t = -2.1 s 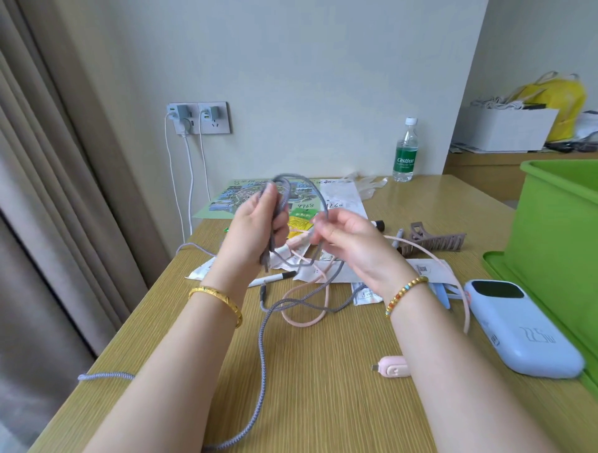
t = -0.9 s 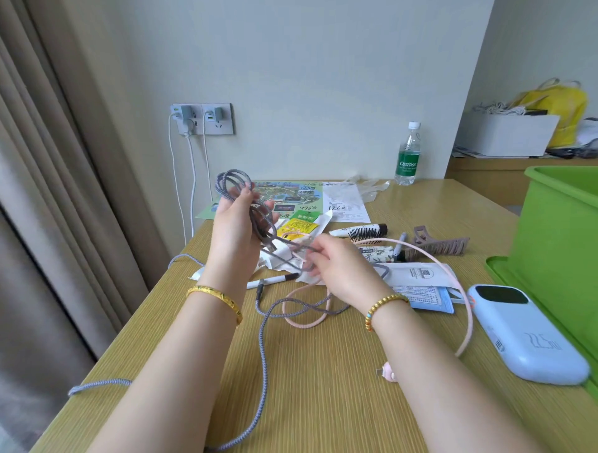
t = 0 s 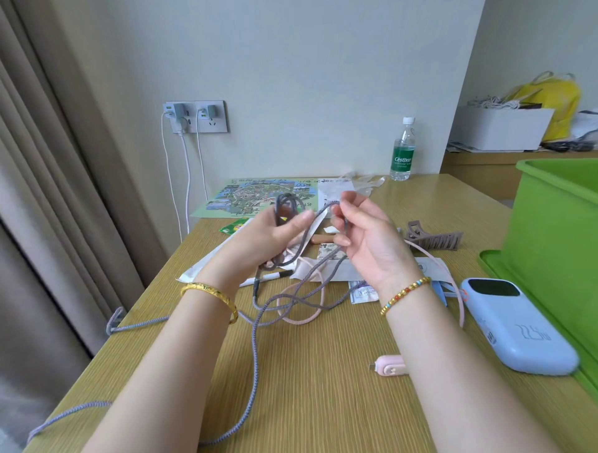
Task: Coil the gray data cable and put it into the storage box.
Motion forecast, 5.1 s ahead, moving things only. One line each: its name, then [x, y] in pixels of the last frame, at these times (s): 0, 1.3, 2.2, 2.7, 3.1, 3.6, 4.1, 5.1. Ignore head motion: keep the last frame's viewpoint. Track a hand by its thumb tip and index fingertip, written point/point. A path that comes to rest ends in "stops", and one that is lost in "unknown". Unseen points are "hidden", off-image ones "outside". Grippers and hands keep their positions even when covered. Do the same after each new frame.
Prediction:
gray braided data cable: [288, 207] [282, 200] [262, 215] [238, 206] [298, 217] [312, 222] [299, 217] [250, 202]
left hand: [316, 210]/[309, 229] [270, 189]/[275, 212] [250, 189]/[263, 200] [225, 188]/[238, 199] [325, 234]/[309, 241] [313, 219]/[302, 251] [301, 206]/[299, 230] [238, 179]/[245, 187]
right hand: [336, 204]/[341, 197] [307, 226]/[307, 234] [290, 247]/[287, 266] [326, 196]/[348, 228] [330, 205]/[320, 189] [323, 207]/[324, 221] [324, 206]/[329, 220] [291, 251]/[287, 265]

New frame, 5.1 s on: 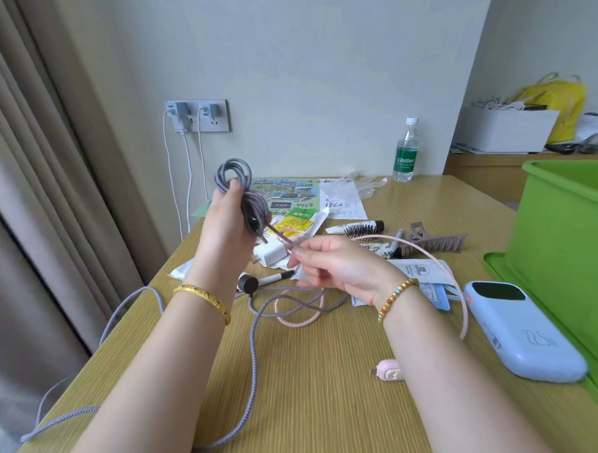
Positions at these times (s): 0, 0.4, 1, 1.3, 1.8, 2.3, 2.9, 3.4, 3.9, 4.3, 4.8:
gray braided data cable: [250, 201] [262, 207] [301, 213] [313, 220] [315, 230] [253, 209] [266, 205] [238, 203] [281, 218] [312, 231] [315, 228]
left hand: [238, 178]/[246, 186] [255, 181]/[265, 185] [323, 217]/[315, 223] [307, 224]/[306, 237] [317, 217]/[310, 241] [241, 185]/[260, 196] [259, 187]/[267, 198] [228, 200]/[235, 200] [296, 197]/[295, 214] [314, 230]/[309, 246] [314, 216]/[310, 241]
right hand: [292, 251]/[287, 265] [320, 206]/[330, 232] [331, 200]/[318, 203] [329, 207]/[331, 204] [323, 208]/[326, 220] [334, 209]/[327, 215] [287, 243]/[289, 271] [299, 223]/[312, 237] [331, 200]/[317, 194] [339, 203]/[326, 192] [321, 214]/[332, 229]

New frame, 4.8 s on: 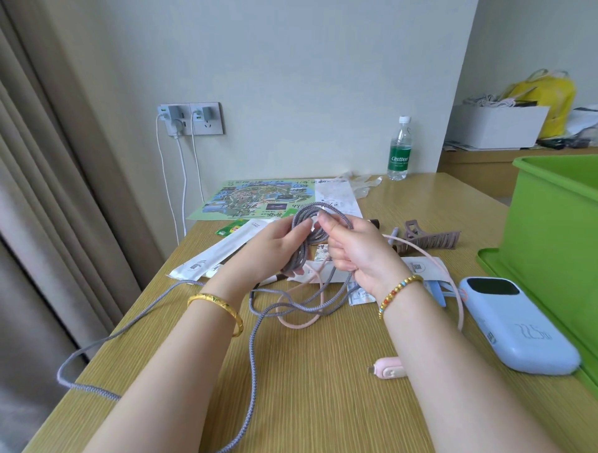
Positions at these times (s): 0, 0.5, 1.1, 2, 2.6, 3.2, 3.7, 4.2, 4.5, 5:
gray braided data cable: [310, 229] [295, 223] [250, 202] [232, 190] [280, 220] [316, 238] [295, 217] [260, 211] [270, 213] [283, 224]
left hand: [308, 217]/[305, 242] [298, 204]/[304, 233] [229, 186]/[252, 201] [214, 173]/[228, 175] [273, 199]/[274, 223] [314, 234]/[310, 248] [288, 195]/[296, 221] [242, 190]/[272, 193] [257, 192]/[270, 208] [287, 217]/[285, 221]
right hand: [316, 214]/[327, 229] [347, 201]/[346, 203] [299, 232]/[284, 247] [301, 223]/[295, 235] [337, 198]/[327, 198] [341, 199]/[332, 206] [346, 202]/[344, 214] [299, 240]/[298, 255] [286, 258]/[284, 270] [303, 228]/[304, 249]

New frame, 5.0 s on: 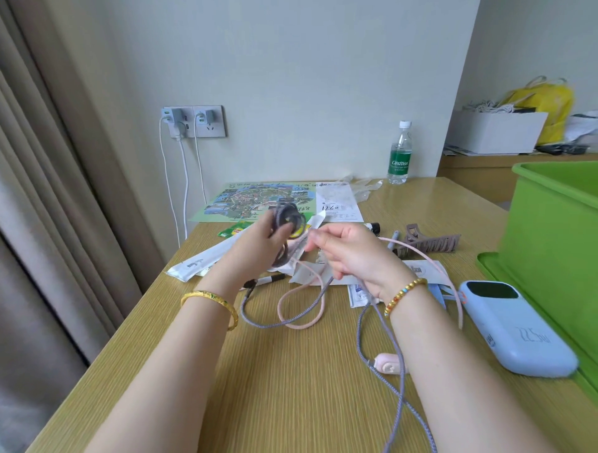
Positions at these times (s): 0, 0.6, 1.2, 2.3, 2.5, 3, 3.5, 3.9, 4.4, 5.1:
gray braided data cable: [286, 227] [316, 248] [269, 216] [256, 210] [277, 220] [315, 246] [286, 219] [259, 211] [260, 210] [321, 247]
left hand: [290, 220]/[288, 224] [314, 246]/[315, 256] [259, 197]/[280, 219] [246, 195]/[249, 212] [273, 208]/[267, 225] [313, 245]/[312, 252] [279, 198]/[294, 219] [242, 191]/[270, 188] [250, 195]/[253, 208] [338, 252]/[335, 251]
right hand: [306, 231]/[307, 251] [318, 215]/[319, 228] [321, 225]/[311, 234] [318, 240]/[312, 230] [316, 230]/[311, 224] [323, 217]/[324, 215] [360, 191]/[355, 204] [305, 236]/[296, 253] [301, 243]/[312, 264] [330, 208]/[338, 223]

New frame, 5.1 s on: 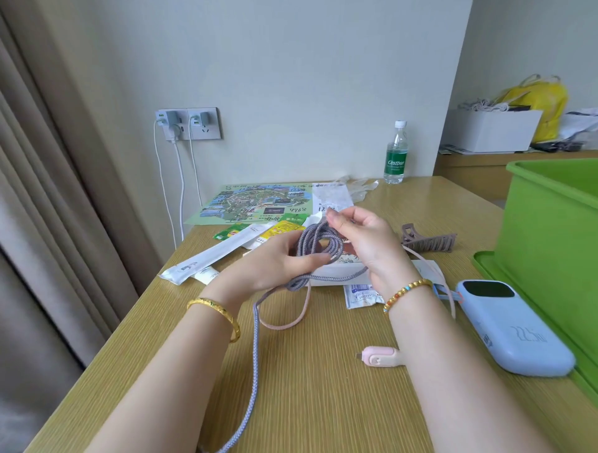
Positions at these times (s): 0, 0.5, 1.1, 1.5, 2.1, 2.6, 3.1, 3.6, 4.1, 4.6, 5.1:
gray braided data cable: [316, 248] [303, 233] [256, 216] [251, 216] [314, 246] [283, 224] [245, 211] [263, 225] [311, 255] [313, 233] [293, 227]
left hand: [333, 254]/[330, 252] [300, 225]/[305, 243] [243, 203]/[267, 202] [233, 202]/[240, 214] [325, 241]/[319, 246] [279, 210]/[292, 233] [233, 195]/[259, 194] [253, 207]/[256, 223] [312, 264]/[302, 259] [313, 226]/[312, 228] [296, 223]/[310, 220]
right hand: [324, 209]/[332, 224] [331, 203]/[344, 226] [285, 270]/[281, 269] [279, 262]/[291, 273] [330, 204]/[330, 227] [330, 214]/[318, 221] [291, 256]/[279, 256] [318, 211]/[311, 219] [315, 212]/[320, 214] [323, 218]/[323, 220] [303, 230]/[301, 238]

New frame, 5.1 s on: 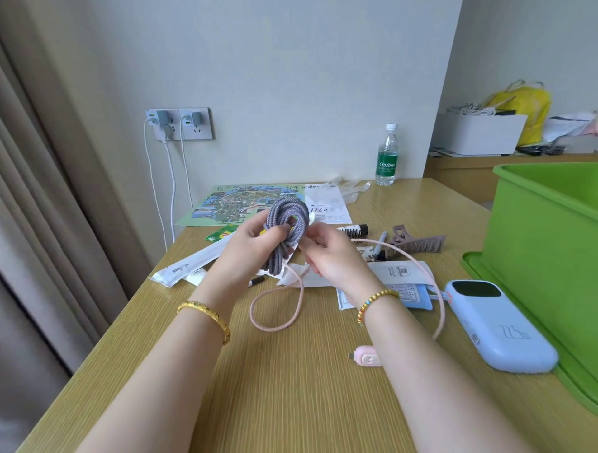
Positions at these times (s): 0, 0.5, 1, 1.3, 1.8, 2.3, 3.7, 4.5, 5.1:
gray braided data cable: [286, 229] [278, 220] [281, 226] [300, 228] [300, 228] [300, 238] [285, 243] [309, 237] [327, 238]
left hand: [289, 225]/[302, 222] [275, 216]/[284, 215] [273, 218]/[270, 231] [292, 226]/[297, 225] [292, 228]/[302, 219] [295, 225]/[300, 220] [276, 225]/[270, 234] [302, 230]/[305, 216] [338, 256]/[319, 233]
right hand: [296, 232]/[294, 239] [319, 222]/[320, 227] [292, 236]/[283, 234] [300, 228]/[305, 244] [301, 225]/[304, 205] [308, 222]/[319, 210] [294, 233]/[297, 244] [309, 228]/[321, 232] [338, 233]/[332, 229]

